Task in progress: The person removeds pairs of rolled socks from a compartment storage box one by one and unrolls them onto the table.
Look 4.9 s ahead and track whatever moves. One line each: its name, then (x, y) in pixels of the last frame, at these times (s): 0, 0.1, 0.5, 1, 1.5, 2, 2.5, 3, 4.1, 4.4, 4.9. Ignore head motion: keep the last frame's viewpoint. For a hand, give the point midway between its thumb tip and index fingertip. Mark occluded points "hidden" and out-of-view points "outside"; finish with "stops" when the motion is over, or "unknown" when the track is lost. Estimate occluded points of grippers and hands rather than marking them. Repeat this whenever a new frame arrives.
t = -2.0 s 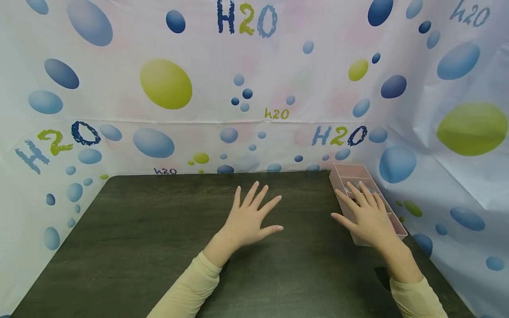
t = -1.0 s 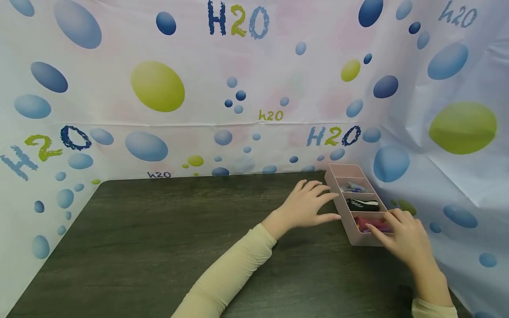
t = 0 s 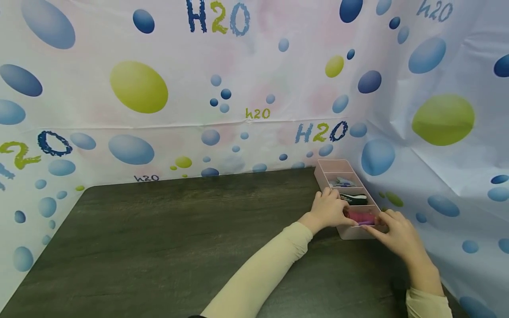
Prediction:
maroon sock with purple and yellow stripes: (362, 216) (362, 216) (364, 218) (365, 219) (365, 217) (366, 211) (366, 204) (358, 195) (315, 203) (306, 202) (285, 203)
left hand: (353, 221) (352, 222) (354, 222) (353, 220) (353, 221) (356, 215) (355, 207) (347, 202) (303, 206) (297, 205) (276, 206)

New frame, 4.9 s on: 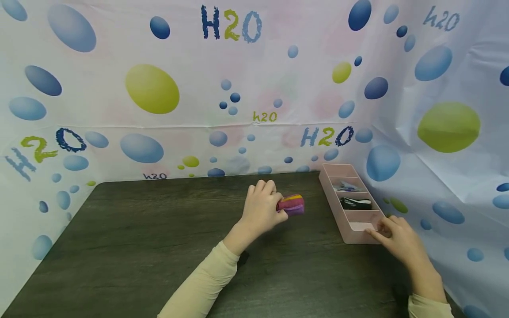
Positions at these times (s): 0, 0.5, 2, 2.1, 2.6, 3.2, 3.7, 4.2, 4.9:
maroon sock with purple and yellow stripes: (291, 204) (269, 209) (219, 212) (219, 212) (219, 212) (219, 213) (221, 213) stops
left hand: (281, 207) (257, 214) (209, 213) (208, 213) (209, 215) (208, 212) (215, 209) stops
right hand: (373, 233) (371, 233) (372, 233) (372, 233) (357, 226) (308, 214) (264, 218) (229, 226) (222, 241)

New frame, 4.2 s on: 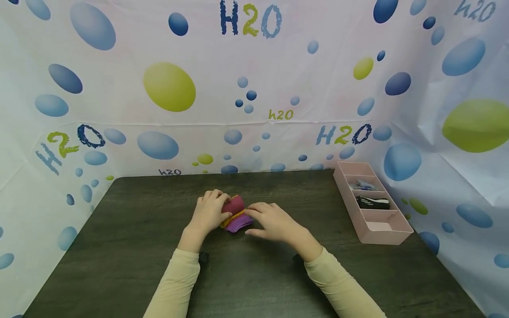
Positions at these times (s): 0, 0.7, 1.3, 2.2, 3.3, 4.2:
left hand: (231, 208) (232, 209) (232, 211) (225, 200) (237, 193) (245, 180)
right hand: (244, 224) (237, 239) unknown

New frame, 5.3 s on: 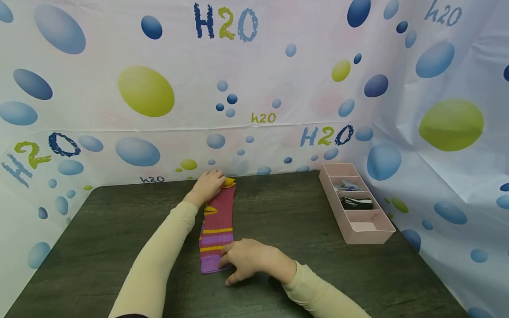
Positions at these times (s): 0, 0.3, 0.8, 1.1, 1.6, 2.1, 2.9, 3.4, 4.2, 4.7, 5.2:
maroon sock with purple and yellow stripes: (219, 220) (219, 220) (219, 220) (219, 219) (215, 222) (198, 223) (174, 224) (163, 234) (159, 241) (156, 240) (137, 244)
left hand: (221, 186) (225, 189) (224, 191) (227, 190) (212, 195) (178, 213) (143, 253) (138, 284) (138, 307) (135, 305) (116, 309)
right hand: (221, 279) (221, 279) (221, 279) (220, 276) (223, 272) (222, 259) (207, 223) (193, 212) (182, 219) (173, 216) (152, 219)

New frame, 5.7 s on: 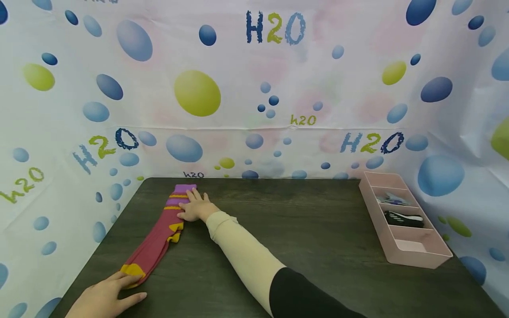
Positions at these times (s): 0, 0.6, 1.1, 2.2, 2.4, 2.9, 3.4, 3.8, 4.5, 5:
maroon sock with purple and yellow stripes: (161, 233) (158, 233) (158, 226) (158, 222) stops
left hand: (142, 290) (136, 293) (139, 283) (125, 264) (128, 264) (130, 259) (125, 264) (128, 265) (127, 264) (122, 256)
right hand: (175, 210) (175, 215) (175, 209) (186, 196) (186, 195) (187, 190) (185, 187) (182, 189) (181, 190) (177, 184)

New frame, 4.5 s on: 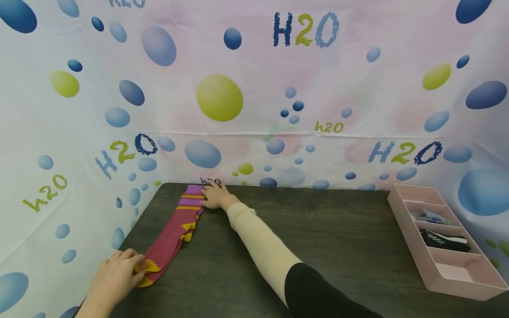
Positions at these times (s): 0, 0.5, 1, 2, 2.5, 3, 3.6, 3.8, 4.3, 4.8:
maroon sock with purple and yellow stripes: (175, 231) (175, 229) (176, 225) (194, 224) (206, 226) (208, 234) (208, 236) (208, 237) (207, 240) (206, 245)
left hand: (143, 274) (139, 266) (132, 258) (157, 260) (167, 267) (175, 283) (181, 279) (182, 284) (181, 289) (175, 294)
right hand: (198, 196) (194, 190) (192, 185) (209, 183) (218, 185) (219, 192) (221, 202) (220, 207) (218, 212) unknown

